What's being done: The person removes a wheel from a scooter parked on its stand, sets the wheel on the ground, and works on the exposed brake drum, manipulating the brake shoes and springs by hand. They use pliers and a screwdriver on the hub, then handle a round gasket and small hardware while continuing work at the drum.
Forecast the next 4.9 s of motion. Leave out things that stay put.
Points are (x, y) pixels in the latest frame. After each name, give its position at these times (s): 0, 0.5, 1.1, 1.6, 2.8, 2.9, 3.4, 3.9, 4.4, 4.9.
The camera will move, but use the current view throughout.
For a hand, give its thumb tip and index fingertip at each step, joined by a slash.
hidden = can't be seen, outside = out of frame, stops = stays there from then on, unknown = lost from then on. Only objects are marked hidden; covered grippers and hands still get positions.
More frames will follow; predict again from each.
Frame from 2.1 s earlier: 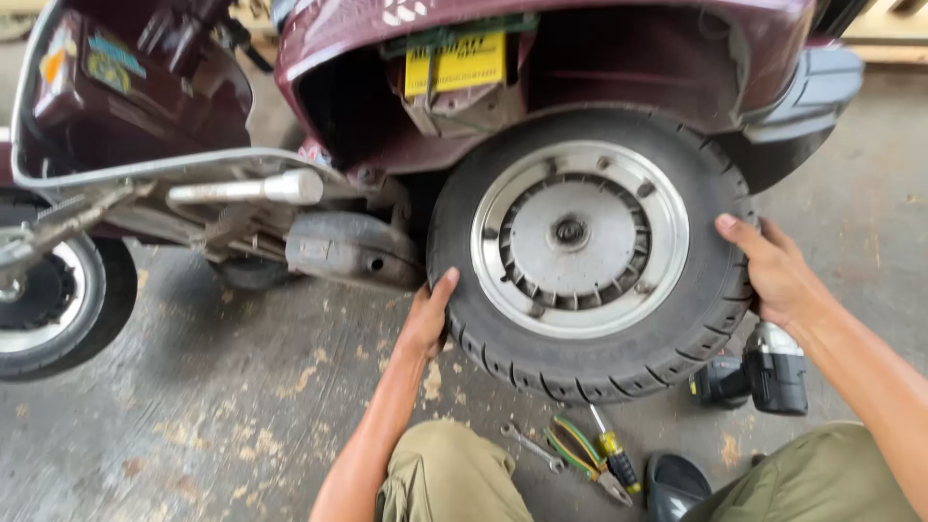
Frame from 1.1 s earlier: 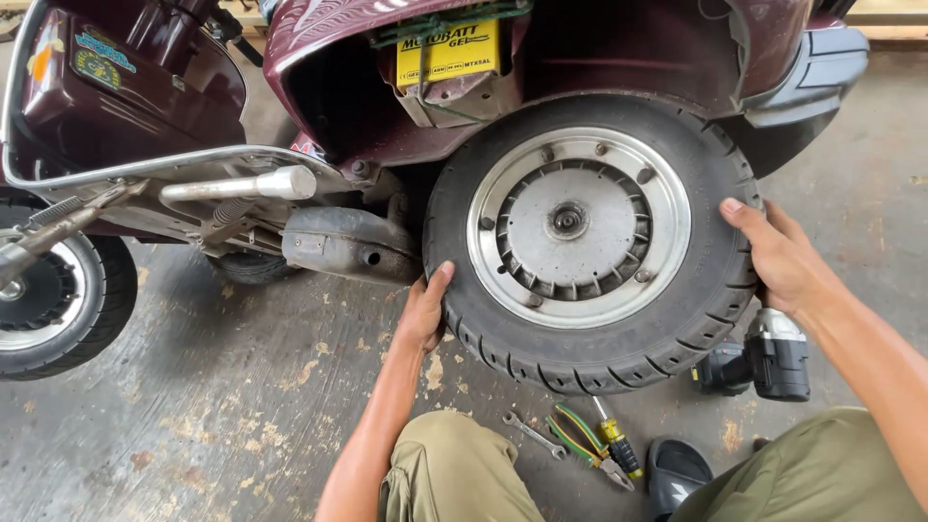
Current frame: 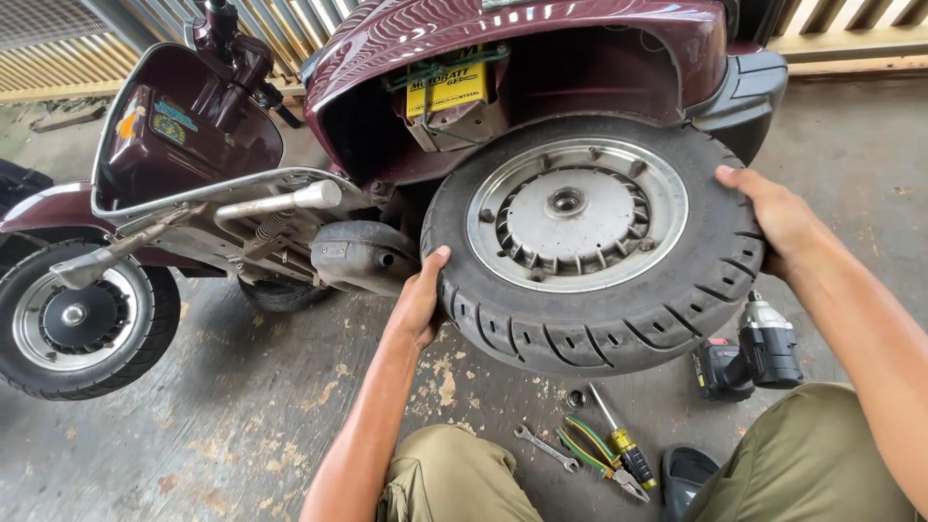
scooter wheel with black tire and silver hub: (583, 226) (609, 239) (620, 269) (457, 276) (367, 447) (360, 450) (357, 425) stops
left hand: (439, 253)/(454, 269) (455, 261)/(460, 274) (443, 303)/(451, 307) (313, 398)/(308, 371) outside outside (471, 350)/(470, 338) (468, 315)/(470, 308) (494, 285)/(496, 284) (508, 296)/(508, 301)
right hand: (730, 174)/(713, 191) (773, 184)/(746, 204) (803, 211)/(776, 233) (613, 256)/(589, 215) (407, 382)/(419, 359) (402, 388)/(401, 355) (492, 386)/(492, 376) (494, 344)/(491, 334) (529, 338)/(528, 335) (540, 351)/(537, 347)

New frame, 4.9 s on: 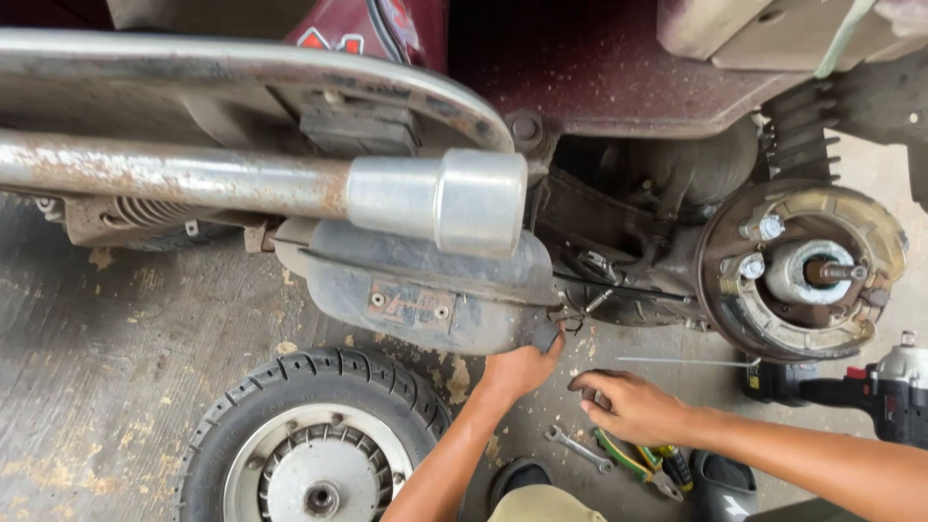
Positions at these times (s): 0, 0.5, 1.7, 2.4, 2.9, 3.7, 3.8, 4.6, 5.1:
left hand: (560, 327)/(547, 321) (568, 329)/(559, 329) (561, 345)/(566, 314) (556, 358)/(551, 318) (572, 369)/(556, 322) (671, 385)/(658, 323) (667, 379)/(655, 316) (661, 387)/(643, 342) (674, 390)/(653, 342)
right hand: (589, 407)/(577, 391) (587, 422)/(575, 406) (617, 443)/(606, 415) (626, 432)/(613, 402) (650, 458)/(634, 421) outside/(736, 489) outside/(737, 501) outside/(739, 505) outside/(737, 494)

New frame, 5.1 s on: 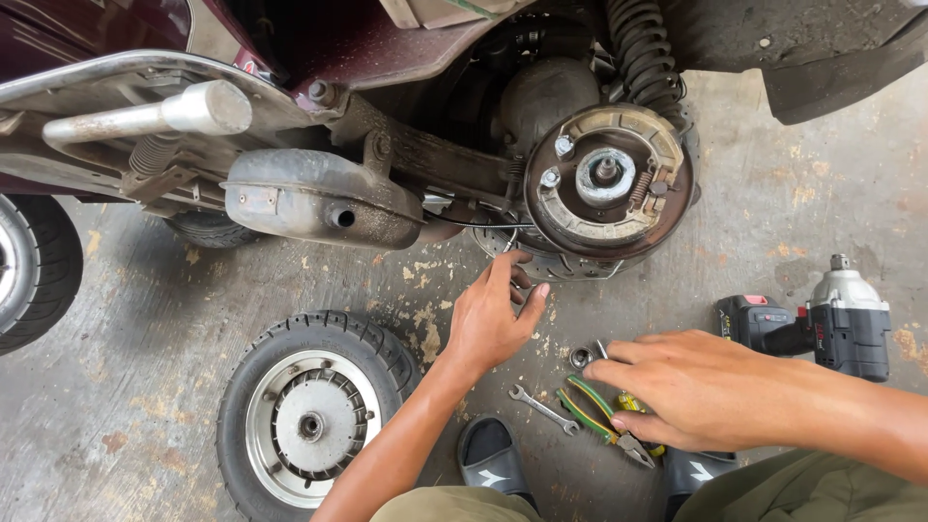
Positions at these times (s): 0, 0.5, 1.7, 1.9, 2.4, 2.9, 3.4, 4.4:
left hand: (541, 294)/(524, 259) (538, 291)/(520, 258) (550, 291)/(529, 257) (550, 290)/(527, 254) (556, 286)/(529, 249) (562, 274)/(535, 243) (565, 271)/(534, 246) (544, 248)/(552, 254)
right hand: (623, 422)/(601, 380) (623, 425)/(601, 384) (623, 421)/(601, 383) (623, 423)/(601, 384) (628, 430)/(619, 395) (641, 440)/(632, 402) (662, 438)/(655, 401) (711, 250)/(712, 247)

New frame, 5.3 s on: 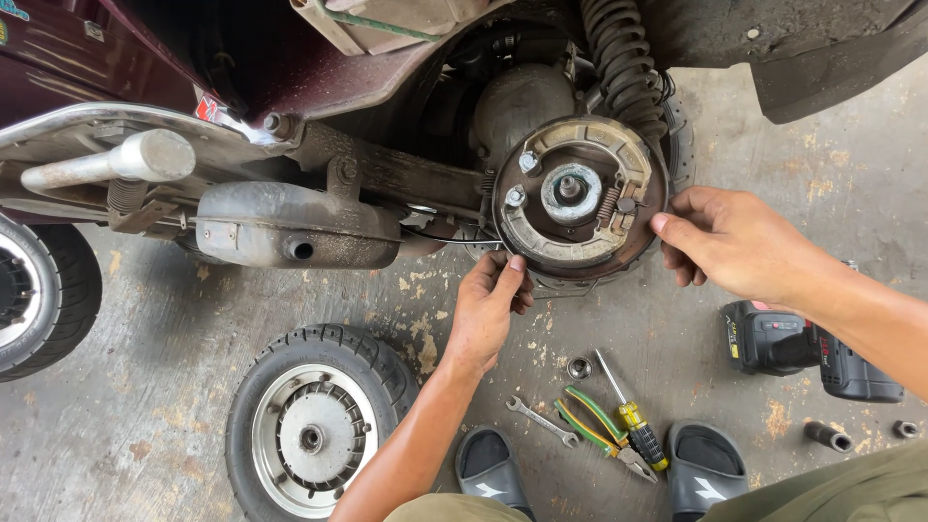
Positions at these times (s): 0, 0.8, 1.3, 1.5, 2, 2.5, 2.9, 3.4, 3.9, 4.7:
left hand: (515, 264)/(522, 266) (510, 261)/(520, 266) (502, 290)/(491, 254) (494, 298)/(479, 255) (491, 307)/(461, 249) (495, 312)/(472, 251) (497, 314)/(475, 248) (479, 290)/(458, 230) (465, 215)/(477, 172) (504, 198)/(476, 165)
right hand: (665, 224)/(660, 239) (661, 225)/(666, 258) (681, 227)/(685, 230) (698, 208)/(704, 213) (716, 196)/(728, 182) (656, 226)/(659, 214) (656, 223)/(659, 213) (671, 212)/(674, 195) (673, 179)/(666, 158) (655, 154)/(644, 136)

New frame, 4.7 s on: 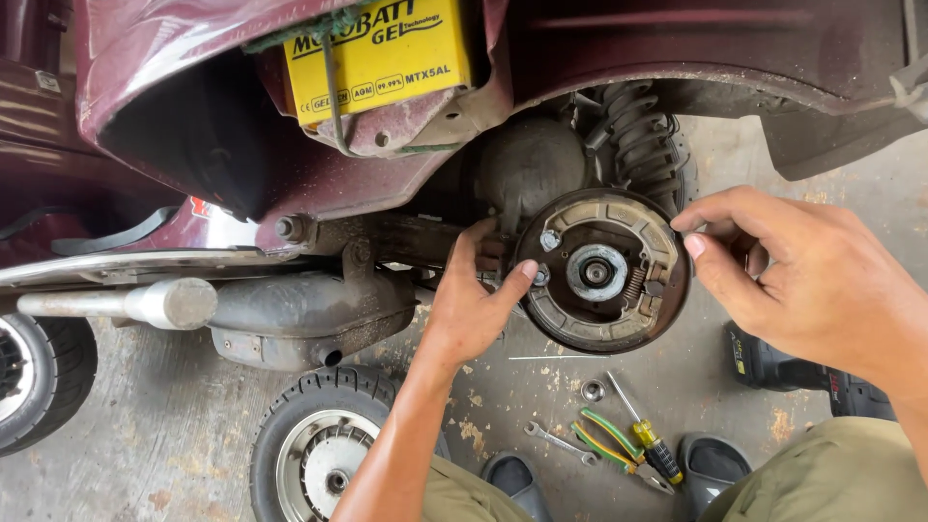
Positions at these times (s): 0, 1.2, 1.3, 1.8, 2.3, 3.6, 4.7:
left hand: (526, 271)/(487, 225) (574, 278)/(494, 210) (575, 278)/(495, 210) (539, 266)/(481, 208) (534, 255)/(488, 212) (518, 244)/(509, 218) (510, 247)/(509, 222)
right hand: (706, 252)/(693, 233) (700, 255)/(684, 230) (699, 255)/(686, 229) (719, 254)/(701, 229) (731, 257)/(716, 229) (692, 283)/(694, 273) (691, 281)/(688, 273)

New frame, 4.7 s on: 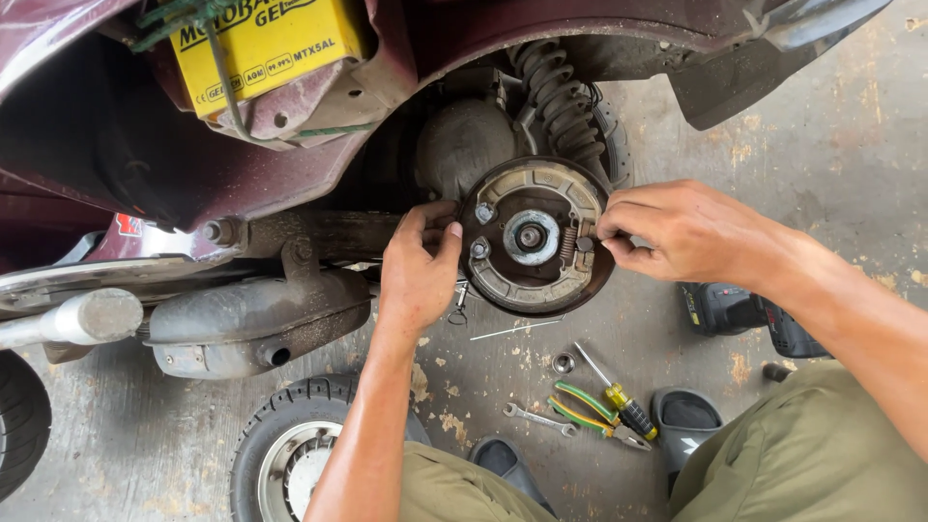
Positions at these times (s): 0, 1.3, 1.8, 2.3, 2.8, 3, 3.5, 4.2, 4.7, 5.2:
scooter wheel with black tire and silver hub: (302, 461) (302, 461) (302, 461) (302, 461) (302, 461) (302, 461) (302, 461) outside outside outside
left hand: (454, 235)/(451, 211) (445, 242)/(441, 208) (445, 238)/(447, 210) (451, 224)/(452, 200) (462, 241)/(455, 207) (450, 304)/(440, 261) (388, 476)/(356, 476) (441, 516)/(359, 487) outside outside
right hand: (622, 245)/(616, 237) (617, 246)/(612, 237) (631, 248)/(625, 239) (701, 161)/(684, 148) (726, 165)/(707, 154) (682, 258)/(653, 246) (429, 400)/(435, 371) (343, 450)/(375, 409) (249, 449)/(228, 439) (409, 467)/(361, 470)

